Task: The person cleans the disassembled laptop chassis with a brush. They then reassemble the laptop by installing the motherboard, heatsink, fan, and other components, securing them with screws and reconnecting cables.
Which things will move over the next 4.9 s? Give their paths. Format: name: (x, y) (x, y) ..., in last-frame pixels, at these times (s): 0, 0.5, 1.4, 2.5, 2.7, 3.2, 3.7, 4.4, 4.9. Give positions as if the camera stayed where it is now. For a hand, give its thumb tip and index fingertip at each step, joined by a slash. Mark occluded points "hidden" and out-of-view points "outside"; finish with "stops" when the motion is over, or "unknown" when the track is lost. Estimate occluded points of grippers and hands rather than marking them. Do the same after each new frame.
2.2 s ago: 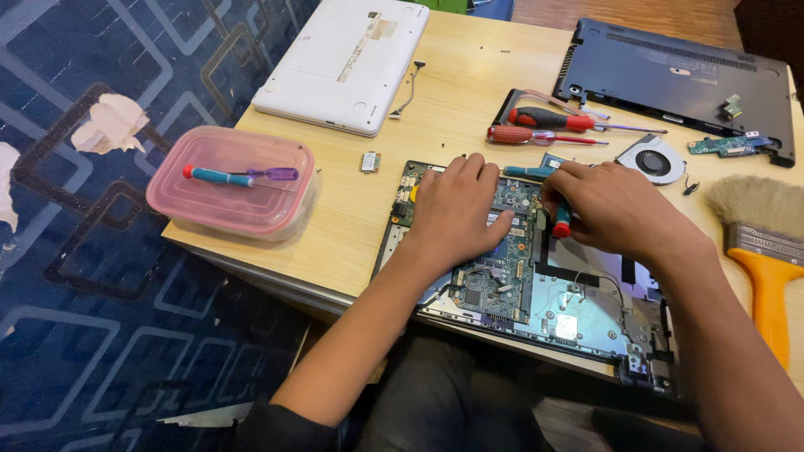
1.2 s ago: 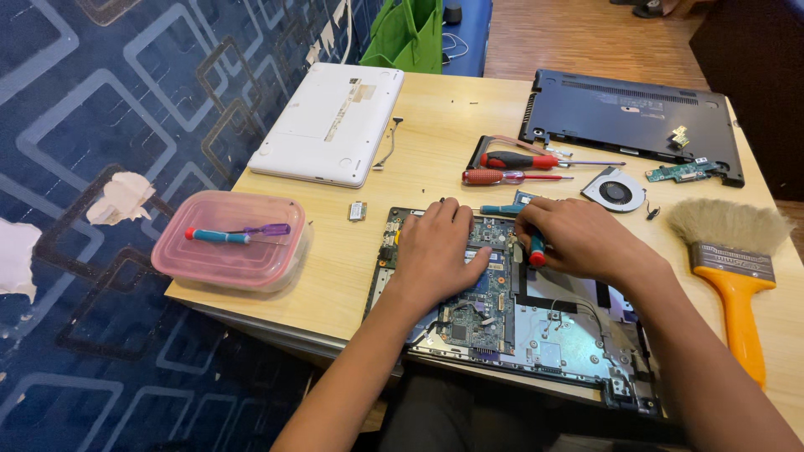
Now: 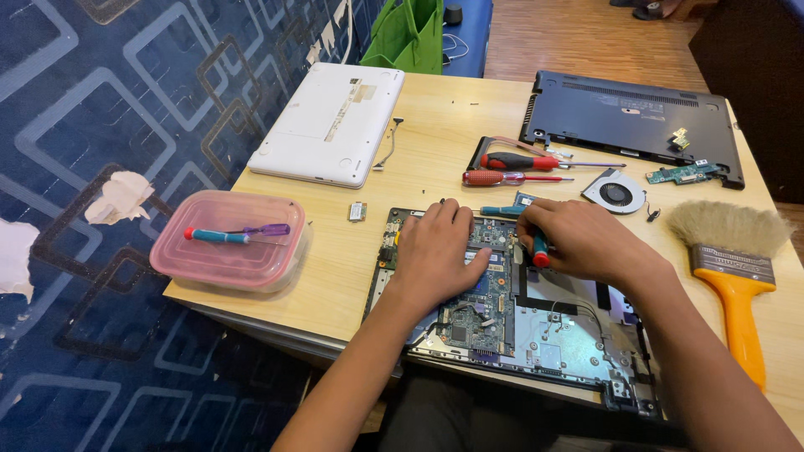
teal precision screwdriver with red cap: (539, 247) (538, 250) (536, 249) (547, 219) (547, 221) (555, 217) (551, 219) (556, 217) (603, 199)
left hand: (483, 254)/(467, 235) (484, 253)/(466, 234) (487, 256)/(468, 236) (447, 202)/(450, 199) (444, 199)/(445, 196) (428, 181)/(430, 176) (423, 177)/(429, 177) (423, 184)/(424, 185) (448, 183)/(454, 184)
right hand: (542, 256)/(525, 233) (530, 253)/(524, 235) (517, 247)/(524, 234) (530, 215)/(525, 200) (531, 218)/(532, 210) (537, 209)/(540, 200) (531, 210)/(530, 197) (534, 205)/(529, 184) (574, 168)/(585, 162)

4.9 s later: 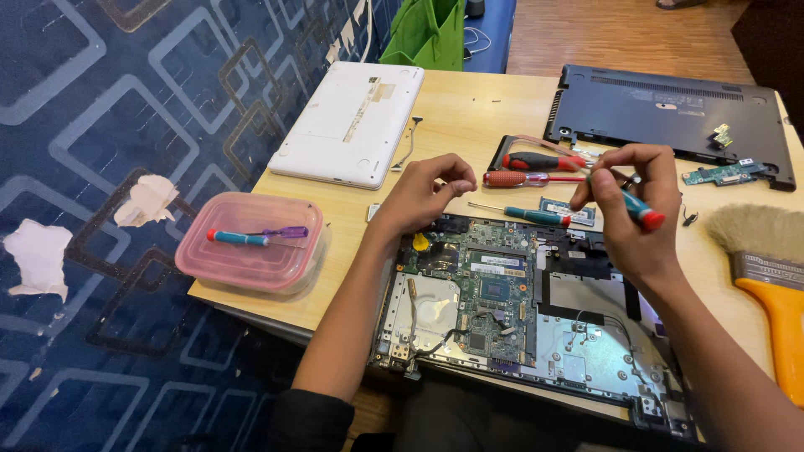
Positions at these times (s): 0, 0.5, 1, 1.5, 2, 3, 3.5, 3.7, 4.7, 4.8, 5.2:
teal precision screwdriver with red cap: (631, 205) (630, 191) (590, 194) (626, 169) (592, 201) hidden hidden hidden (587, 199) stops
teal precision screwdriver with red cap: (533, 216) (533, 216) (533, 216) (533, 216) (533, 216) (550, 180) (549, 180) (545, 184) (611, 153) (636, 146) (599, 163)
left hand: (466, 185)/(472, 186) (501, 184)/(492, 171) (491, 171)/(480, 158) (475, 163)/(464, 152) (477, 171)/(468, 158) (483, 167)/(470, 155) (480, 165)/(467, 152) (479, 163)/(467, 152) (445, 141)/(441, 135) (462, 156)/(458, 147) (503, 234)/(503, 219)
right hand: (600, 171)/(612, 164) (588, 177)/(604, 168) (563, 197)/(575, 178) (614, 169)/(639, 160) (568, 197)/(573, 183) (563, 193)/(560, 175) (567, 191)/(565, 175) (559, 193)/(558, 177) (623, 155)/(618, 147) (647, 144)/(642, 138) (592, 161)/(592, 152)

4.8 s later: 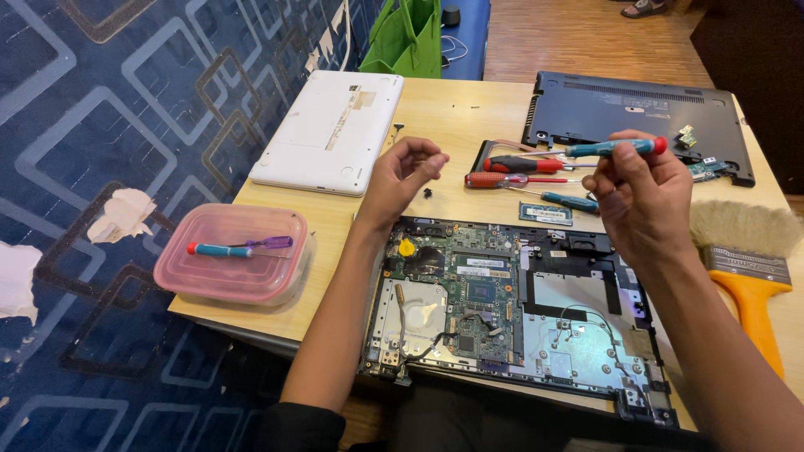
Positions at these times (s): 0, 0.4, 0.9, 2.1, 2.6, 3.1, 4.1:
teal precision screwdriver with red cap: (608, 148) (574, 166) (561, 176) (548, 186) (544, 184) (532, 196) (531, 193)
left hand: (443, 161)/(439, 153) (486, 236)/(486, 222) (486, 238)/(492, 242) (499, 257)/(496, 239) (499, 256)/(499, 237) (557, 186)/(565, 172) (550, 183)/(555, 166)
right hand: (618, 146)/(614, 140) (569, 163)/(568, 154) (556, 176)/(556, 168) (545, 184)/(543, 176) (527, 195)/(542, 179) (517, 198)/(524, 182) (509, 214)/(514, 204)

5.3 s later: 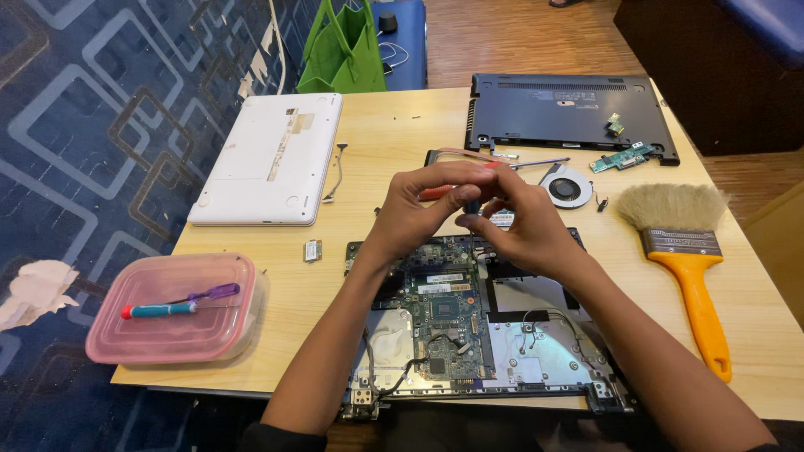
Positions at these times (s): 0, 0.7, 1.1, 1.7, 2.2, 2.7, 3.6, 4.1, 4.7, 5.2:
teal precision screwdriver with red cap: (472, 203) (468, 211) (476, 212) (473, 211) (473, 211) (473, 211) (519, 173) (517, 185) (511, 190) (508, 191)
left hand: (485, 193)/(492, 175) (486, 192)/(493, 173) (492, 200)/(498, 180) (486, 198)/(494, 176) (483, 197)/(492, 178) (486, 199)/(494, 181) (415, 166)/(419, 155) (369, 212)/(371, 207) (378, 207)/(370, 211) (370, 179)/(362, 192)
right hand: (463, 219)/(475, 187) (473, 222)/(462, 210) (465, 229)/(475, 201) (471, 229)/(467, 208) (471, 229)/(464, 212) (467, 228)/(466, 211) (497, 181)/(518, 171) (505, 184)/(502, 166) (496, 191)/(491, 174) (497, 194)/(492, 175)

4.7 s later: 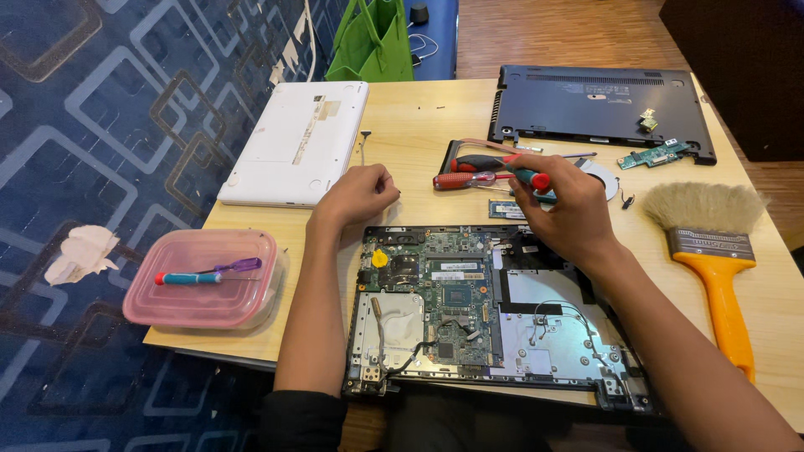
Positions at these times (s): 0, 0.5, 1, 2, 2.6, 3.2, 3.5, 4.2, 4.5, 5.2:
teal precision screwdriver with red cap: (529, 178) (526, 179) (530, 179) (535, 180) (533, 181) (526, 186) (534, 175) (531, 162) (511, 174) (504, 182)
left hand: (397, 193)/(389, 197) (390, 164)/(382, 178) (443, 157)/(448, 148) (447, 151)/(458, 157) (448, 148)/(458, 162) (450, 153)/(460, 167) (425, 140)/(459, 162) (461, 191)/(463, 189) (459, 231)/(464, 204) (462, 229)/(467, 204)
right hand: (514, 179)/(510, 161) (515, 183)/(511, 163) (512, 181)/(517, 163) (516, 180)/(521, 163) (514, 185)/(518, 166) (508, 190)/(512, 170) (513, 182)/(518, 160) (514, 173)/(511, 160) (497, 189)/(492, 178) (492, 197)/(489, 183)

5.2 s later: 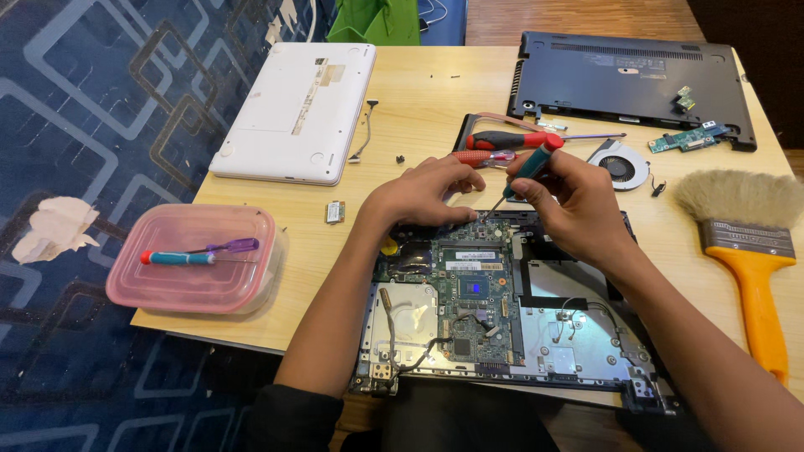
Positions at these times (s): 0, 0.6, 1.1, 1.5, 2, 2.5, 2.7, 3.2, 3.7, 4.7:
teal precision screwdriver with red cap: (530, 166) (498, 176) (496, 172) (495, 172) (494, 175) (492, 179) (502, 179) (486, 177) (492, 182) (492, 181)
left hand: (476, 214)/(481, 187) (508, 164)/(513, 147) (512, 162)/(514, 140) (508, 162)/(508, 141) (506, 164)/(507, 143) (505, 169)/(505, 149) (509, 177)/(509, 156) (495, 164)/(493, 152) (502, 170)/(501, 157) (501, 169)/(502, 154)
right hand: (516, 182)/(512, 166) (477, 192)/(501, 180) (479, 192)/(498, 173) (476, 191)/(486, 166) (470, 195)/(478, 169) (476, 196)/(465, 180) (459, 202)/(477, 182) (474, 200)/(469, 192) (471, 202)/(483, 185) (472, 207)/(483, 188)

